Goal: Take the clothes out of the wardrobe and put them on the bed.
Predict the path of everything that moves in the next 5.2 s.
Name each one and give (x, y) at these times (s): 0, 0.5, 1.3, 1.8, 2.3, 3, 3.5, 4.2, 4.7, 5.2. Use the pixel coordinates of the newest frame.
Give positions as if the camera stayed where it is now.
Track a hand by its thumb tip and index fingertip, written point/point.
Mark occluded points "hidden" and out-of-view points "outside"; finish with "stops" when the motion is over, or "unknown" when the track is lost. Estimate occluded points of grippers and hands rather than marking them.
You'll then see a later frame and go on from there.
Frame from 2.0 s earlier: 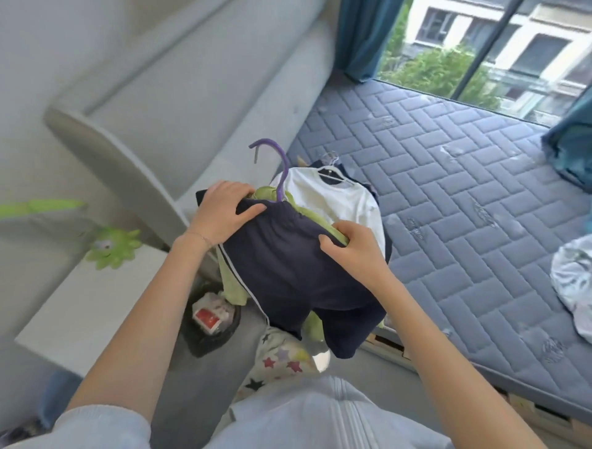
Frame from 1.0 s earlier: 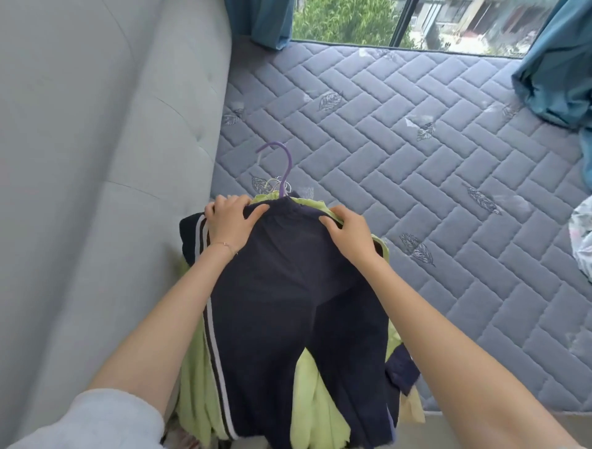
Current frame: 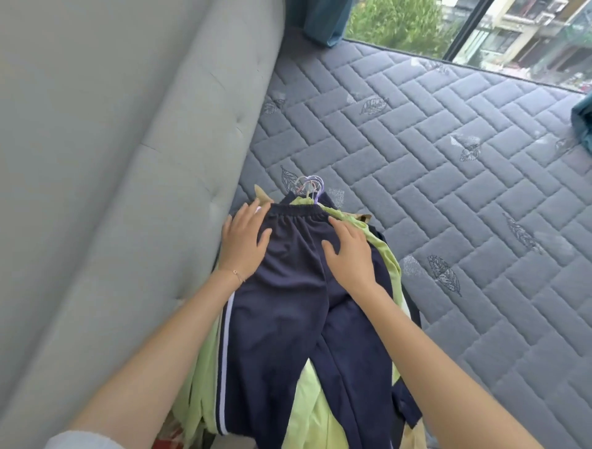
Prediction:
navy striped pants and lime green top on hangers: (296, 310) (291, 362) stops
left hand: (267, 229)/(266, 204) (168, 444)/(140, 399) unknown
right hand: (325, 241)/(332, 219) (245, 407)/(239, 347) unknown

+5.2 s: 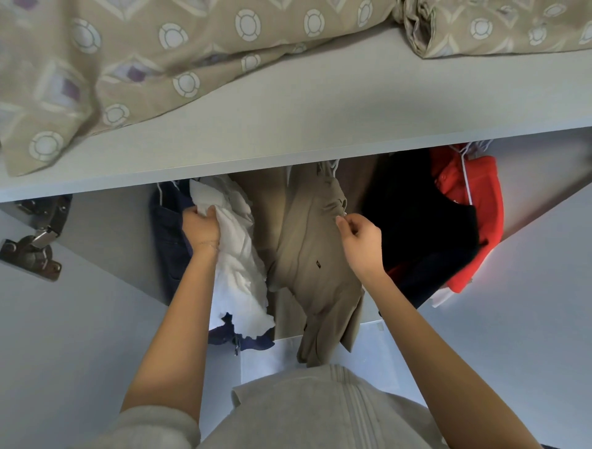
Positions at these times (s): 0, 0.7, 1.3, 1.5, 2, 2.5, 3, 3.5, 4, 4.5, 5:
white ruffled garment on hanger: (231, 259) (292, 261) (302, 247) (310, 256) (364, 306) (438, 411) outside outside outside hidden hidden
khaki garment on hanger: (317, 259) (334, 251) (346, 264) (353, 275) (401, 255) (462, 276) outside outside outside hidden outside
left hand: (211, 208)/(205, 210) (278, 196)/(269, 189) (299, 204)/(295, 201) (324, 222)/(314, 216) (393, 261)/(380, 267) (473, 333)/(462, 327) outside outside unknown
right hand: (340, 219)/(348, 239) (342, 213)/(343, 229) (361, 219)/(359, 233) (362, 222)/(360, 237) (400, 276)/(398, 295) (497, 405)/(510, 428) outside outside unknown

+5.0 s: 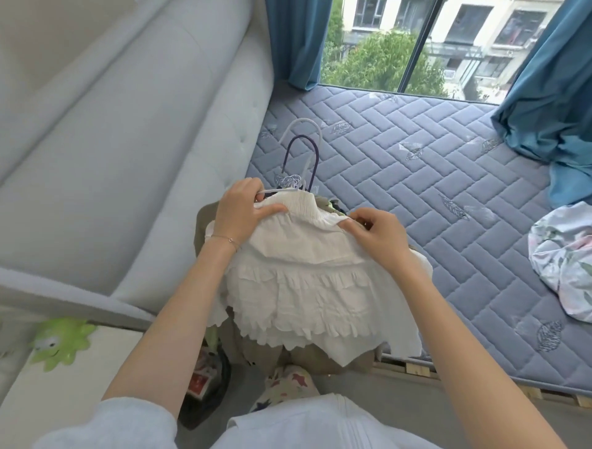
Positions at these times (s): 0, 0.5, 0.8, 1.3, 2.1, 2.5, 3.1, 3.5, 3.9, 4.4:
white ruffled garment on hanger: (305, 278) (289, 226) (291, 243) (289, 237) (289, 242) (289, 242) hidden hidden hidden hidden
khaki garment on hanger: (287, 356) (290, 332) (331, 335) (335, 332) (294, 340) (294, 340) hidden hidden hidden hidden
left hand: (285, 207)/(254, 204) (278, 168)/(259, 166) (281, 190)/(268, 188) (271, 192)/(265, 182) (146, 330)/(114, 324) outside unknown
right hand: (341, 221)/(345, 227) (312, 176)/(315, 182) (309, 197)/(311, 201) (300, 194)/(306, 183) (206, 279)/(195, 250) outside unknown

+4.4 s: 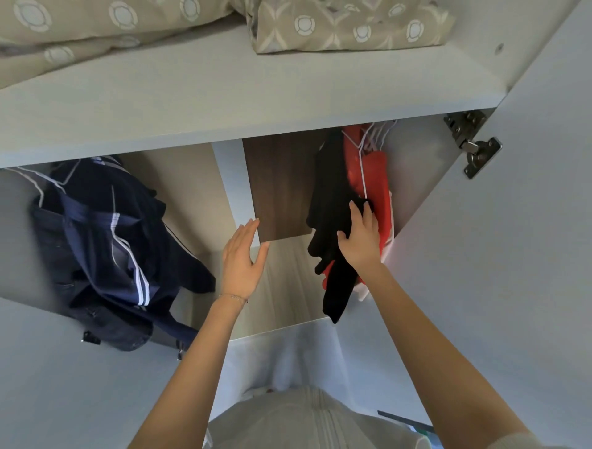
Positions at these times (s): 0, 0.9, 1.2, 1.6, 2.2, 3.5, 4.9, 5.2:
navy pants with white piping on hanger: (120, 245) (120, 245) (120, 245) (131, 263) (150, 260) (257, 280) outside outside
black top on hanger: (335, 218) (310, 239) (285, 238) (248, 248) (236, 257) (299, 332) (341, 339) hidden
left hand: (268, 240)/(257, 220) (204, 235)/(190, 216) (154, 241)/(134, 223) (102, 238)/(68, 225) (110, 227)/(102, 226) (260, 237)/(262, 235) (469, 430)/(447, 394) outside
right hand: (342, 231)/(353, 204) (320, 198)/(314, 211) (278, 210)/(275, 224) (245, 221)/(241, 234) (223, 223)/(221, 238) (267, 253)/(272, 258) outside outside

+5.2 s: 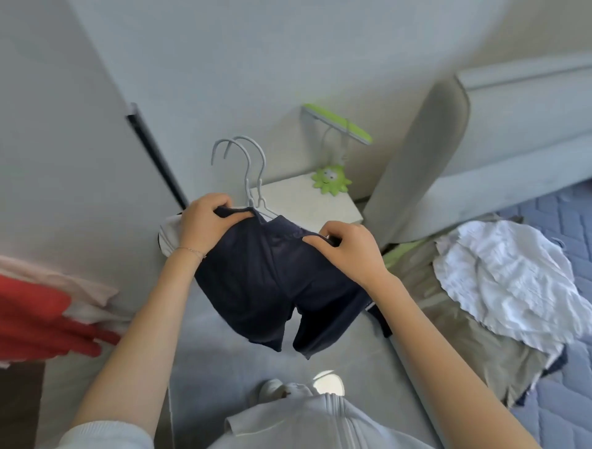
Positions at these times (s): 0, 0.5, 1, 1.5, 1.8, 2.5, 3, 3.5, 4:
navy pants with white piping on hanger: (278, 278) (450, 296) (578, 262) outside (550, 255) (507, 280) stops
left hand: (250, 211)/(225, 219) (457, 220)/(422, 219) outside/(565, 188) outside outside/(572, 202) (552, 233)/(553, 227) (554, 190)/(555, 174) (464, 189)/(450, 168) (274, 296)/(235, 285)
right hand: (307, 235)/(327, 249) (523, 262)/(529, 285) outside outside outside (570, 260)/(575, 257) outside (508, 193)/(507, 170) (329, 252)/(312, 229)

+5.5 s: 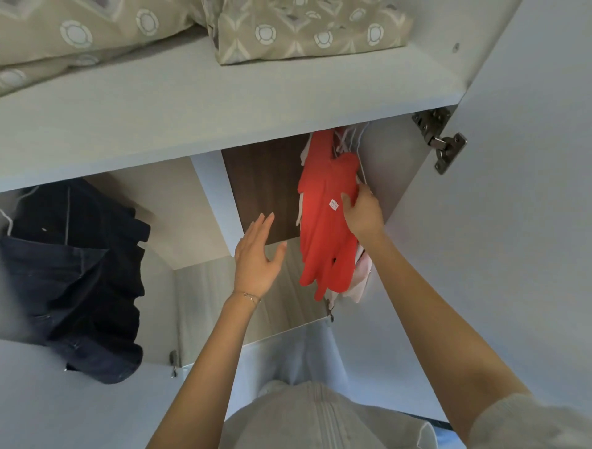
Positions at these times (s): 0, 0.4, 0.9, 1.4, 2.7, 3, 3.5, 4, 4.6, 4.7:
red polo shirt on hanger: (328, 218) (318, 217) (298, 249) (277, 256) (261, 263) (274, 255) (285, 276) (267, 277) (323, 411) outside
pale pink top on hanger: (359, 278) (359, 278) (359, 278) (330, 223) (326, 233) (313, 252) (309, 242) (330, 266) (416, 405) outside
left hand: (284, 239)/(271, 212) (284, 220)/(277, 200) (300, 196)/(301, 196) (277, 213)/(268, 208) (258, 218)/(253, 208) (276, 216)/(270, 204) (272, 228)/(277, 218) (276, 232)/(273, 202) (378, 332)/(369, 313) (408, 380)/(399, 359)
right hand: (343, 193)/(356, 180) (341, 183)/(338, 198) (305, 233)/(311, 242) (343, 206)/(352, 194) (337, 192)/(333, 204) (307, 220)/(304, 234) (298, 246)/(305, 251) (308, 271)/(315, 273) (399, 424)/outside outside

